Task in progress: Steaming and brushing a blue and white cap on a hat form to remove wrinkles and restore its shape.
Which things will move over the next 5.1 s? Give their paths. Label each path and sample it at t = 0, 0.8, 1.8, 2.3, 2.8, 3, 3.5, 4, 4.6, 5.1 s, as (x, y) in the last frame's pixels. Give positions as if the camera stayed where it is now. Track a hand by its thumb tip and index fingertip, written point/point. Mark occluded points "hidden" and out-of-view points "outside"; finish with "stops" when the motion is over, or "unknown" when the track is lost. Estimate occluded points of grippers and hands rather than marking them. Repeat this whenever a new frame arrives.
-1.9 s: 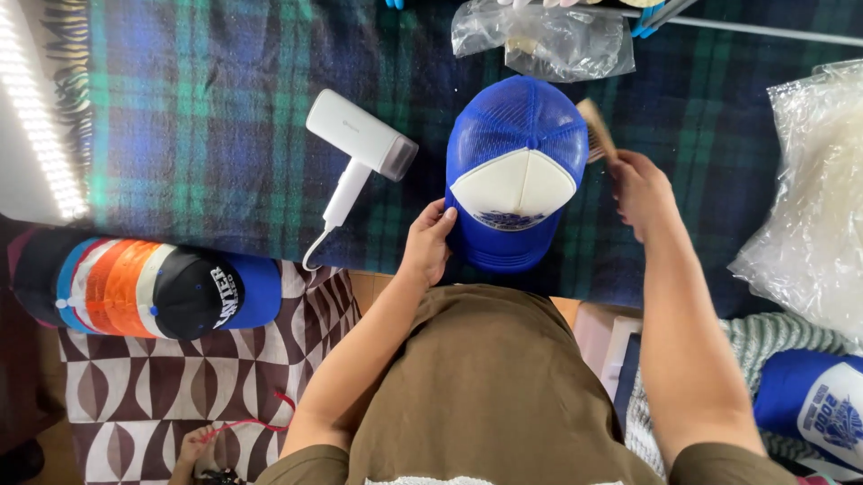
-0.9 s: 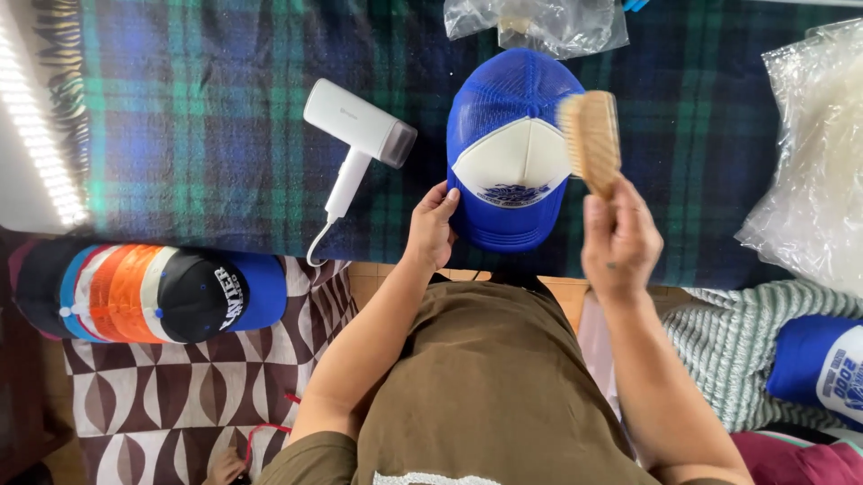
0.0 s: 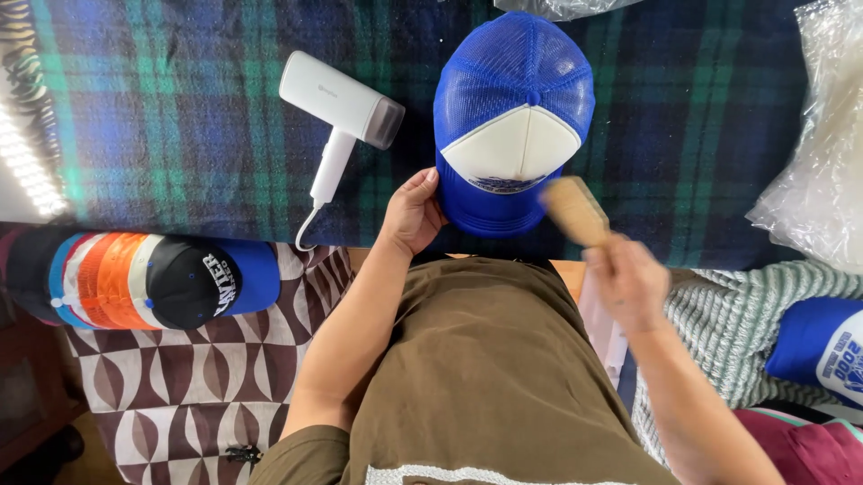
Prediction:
wooden bristle brush: (584, 221) (603, 196) (497, 184) (473, 227) (517, 158) (625, 57) outside (518, 33) outside outside
left hand: (434, 174)/(443, 173) (431, 173)/(441, 172) (439, 173)/(447, 170) (429, 165)/(439, 172) (438, 170)/(444, 170) (439, 171)/(444, 172) (438, 173)/(443, 173) (510, 167)/(484, 106) (531, 49)/(540, 27) (449, 105)/(441, 71)
right hand: (594, 251)/(603, 244) (609, 219)/(619, 210) (519, 217)/(538, 197) (496, 244)/(511, 238) (539, 192)/(555, 191) (632, 93)/(647, 105) (580, 12)/(594, 36) (529, 153)/(549, 159) (601, 80)/(598, 77) (602, 76)/(588, 67)

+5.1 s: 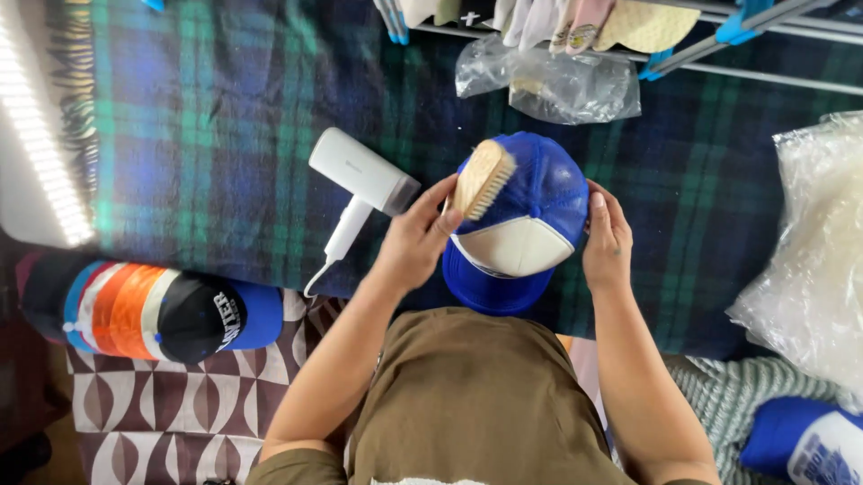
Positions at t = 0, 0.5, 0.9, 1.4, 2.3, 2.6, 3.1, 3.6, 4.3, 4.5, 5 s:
wooden bristle brush: (477, 187) (503, 250) (666, 207) (629, 204) (626, 212) stops
white handheld steamer: (363, 176) (363, 176) (363, 176) (363, 176) (363, 176) (365, 175) (327, 140) (561, 146) (609, 165) (623, 112) (547, 130)
left hand: (462, 212)/(457, 179) (491, 280)/(474, 241) (422, 201)/(419, 171) (468, 169)/(480, 139) (460, 170)/(479, 148) (371, 216)/(343, 189) (330, 188)/(316, 188) (508, 192)/(492, 147) (535, 197)/(527, 157) (559, 165)/(543, 129) (502, 188)/(484, 147)
right hand: (597, 197)/(586, 183) (510, 317)/(516, 267) (658, 231)/(647, 244) (606, 223)/(611, 192) (598, 182)/(572, 153) (622, 191)/(603, 163) (601, 208)/(604, 179) (589, 193)/(584, 164) (589, 200)/(571, 182) (592, 200)/(587, 176) (589, 203)/(585, 175)

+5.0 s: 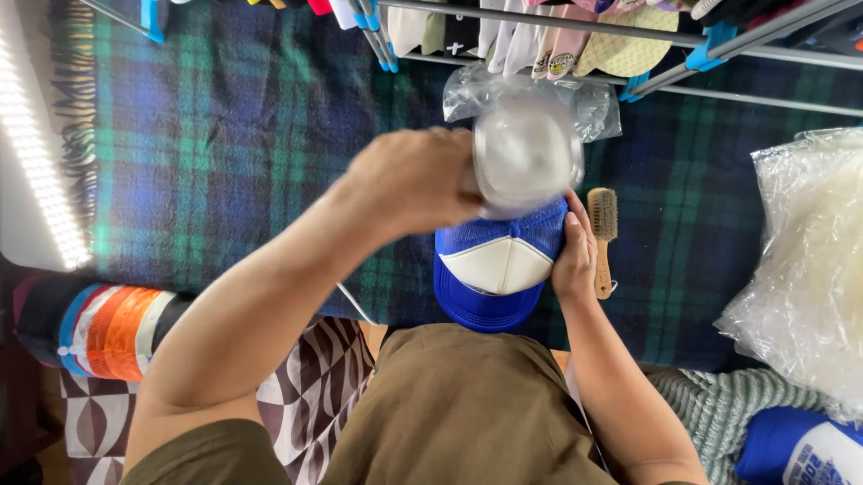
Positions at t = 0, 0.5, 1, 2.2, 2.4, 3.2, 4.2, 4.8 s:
white handheld steamer: (523, 155) (450, 100) (375, 153) (380, 194) (374, 224) (380, 226) (428, 198) (372, 231)
left hand: (482, 210)/(465, 171) (431, 132)/(408, 135) (372, 199)/(361, 198) (383, 232)/(384, 222) (381, 256)/(380, 258) (383, 265)/(360, 261) (434, 245)/(397, 220) (379, 261)/(377, 251)
right hand: (572, 220)/(567, 193) (573, 219)/(564, 186) (557, 201)/(549, 171) (550, 190)/(536, 163) stops

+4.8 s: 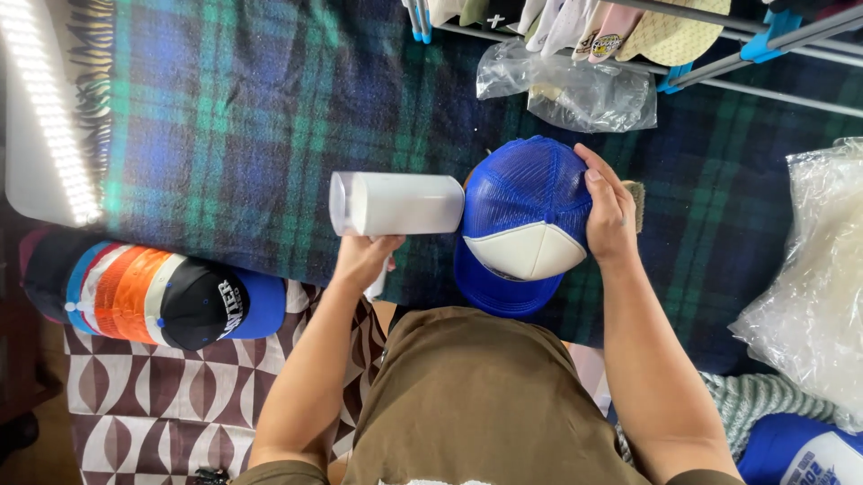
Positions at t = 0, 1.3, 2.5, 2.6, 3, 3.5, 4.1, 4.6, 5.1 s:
white handheld steamer: (396, 205) (473, 83) (721, 205) (731, 209) (636, 167) (619, 174) (652, 161) (667, 253) (660, 125)
left hand: (400, 237)/(398, 226) (449, 122)/(432, 123) (616, 305)/(637, 266) (532, 232)/(522, 196) (480, 191)/(477, 159) stops
right hand: (589, 175)/(574, 148) (595, 174)/(575, 149) (672, 258)/(658, 264) (697, 263)/(700, 231) (638, 236)/(667, 216) (632, 236)/(659, 223) (669, 187)/(654, 202) (644, 283)/(636, 313) (679, 157)/(666, 170)

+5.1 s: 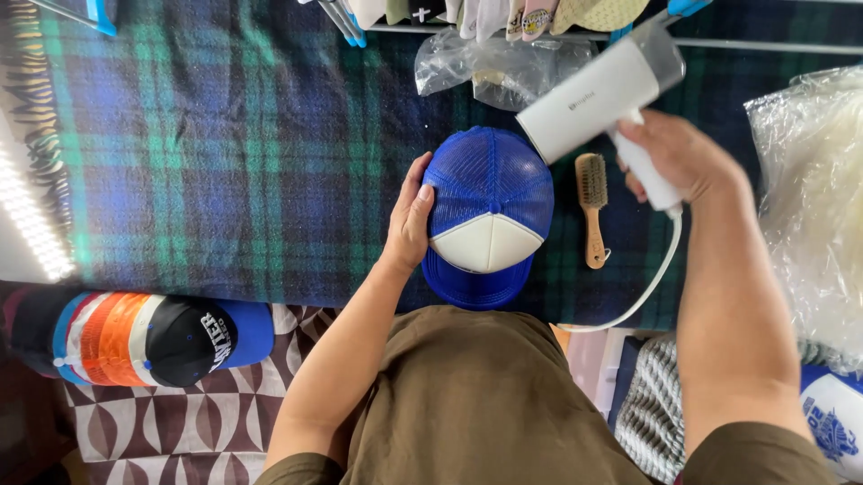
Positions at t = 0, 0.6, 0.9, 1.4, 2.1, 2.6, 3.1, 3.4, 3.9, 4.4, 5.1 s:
white handheld steamer: (600, 94) (629, 220) (529, 101) (600, 122) (590, 300) (570, 316) (583, 314) (571, 321) (571, 244) (402, 301) (465, 278)
left hand: (426, 189)/(430, 157) (426, 188)/(429, 156) (427, 189)/(428, 156) (426, 188)/(429, 156) (427, 190)/(426, 157) (425, 194)/(429, 160) (426, 189)/(429, 157) (426, 189)/(427, 156) (432, 266)/(419, 230) (409, 360)/(399, 320) (445, 317)/(426, 284)
right hand: (623, 125)/(615, 139) (633, 267)/(631, 307) (549, 171)/(575, 138) (617, 149)/(615, 165) (584, 327)/(588, 331) (552, 347)/(603, 340) (547, 322)/(601, 330) (522, 321)/(562, 308) (535, 316)/(532, 303) (522, 205)/(508, 175) (483, 153)/(470, 132)

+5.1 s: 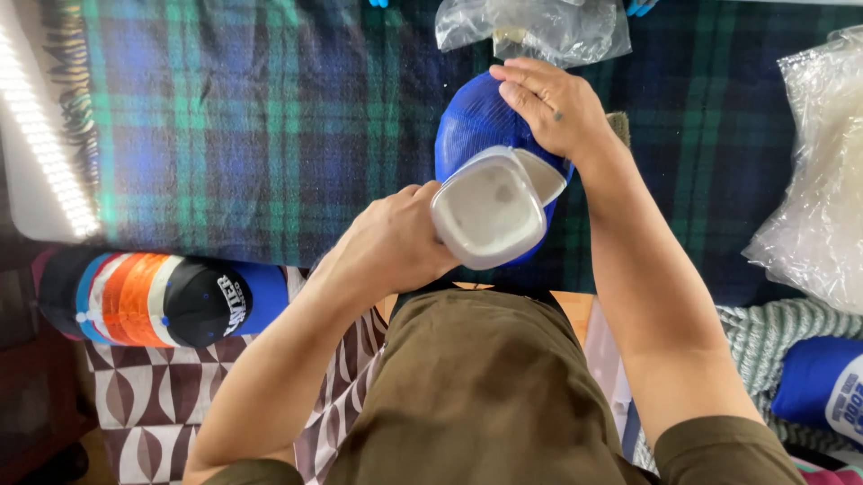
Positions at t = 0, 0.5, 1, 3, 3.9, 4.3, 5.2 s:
white handheld steamer: (488, 207) (437, 254) (435, 259) (410, 277) (588, 271) (585, 200) (544, 287)
left hand: (467, 246)/(447, 217) (433, 263)/(409, 264) (433, 269)/(414, 254) (382, 279)/(385, 284) (484, 111)/(494, 81) (482, 114)/(491, 80) (437, 214)/(449, 216)
right hand: (508, 87)/(494, 71) (508, 89)/(494, 73) (510, 88)/(498, 70) (601, 147)/(590, 152) (547, 263)/(576, 244) (562, 246)/(620, 200) (552, 327)/(576, 296)

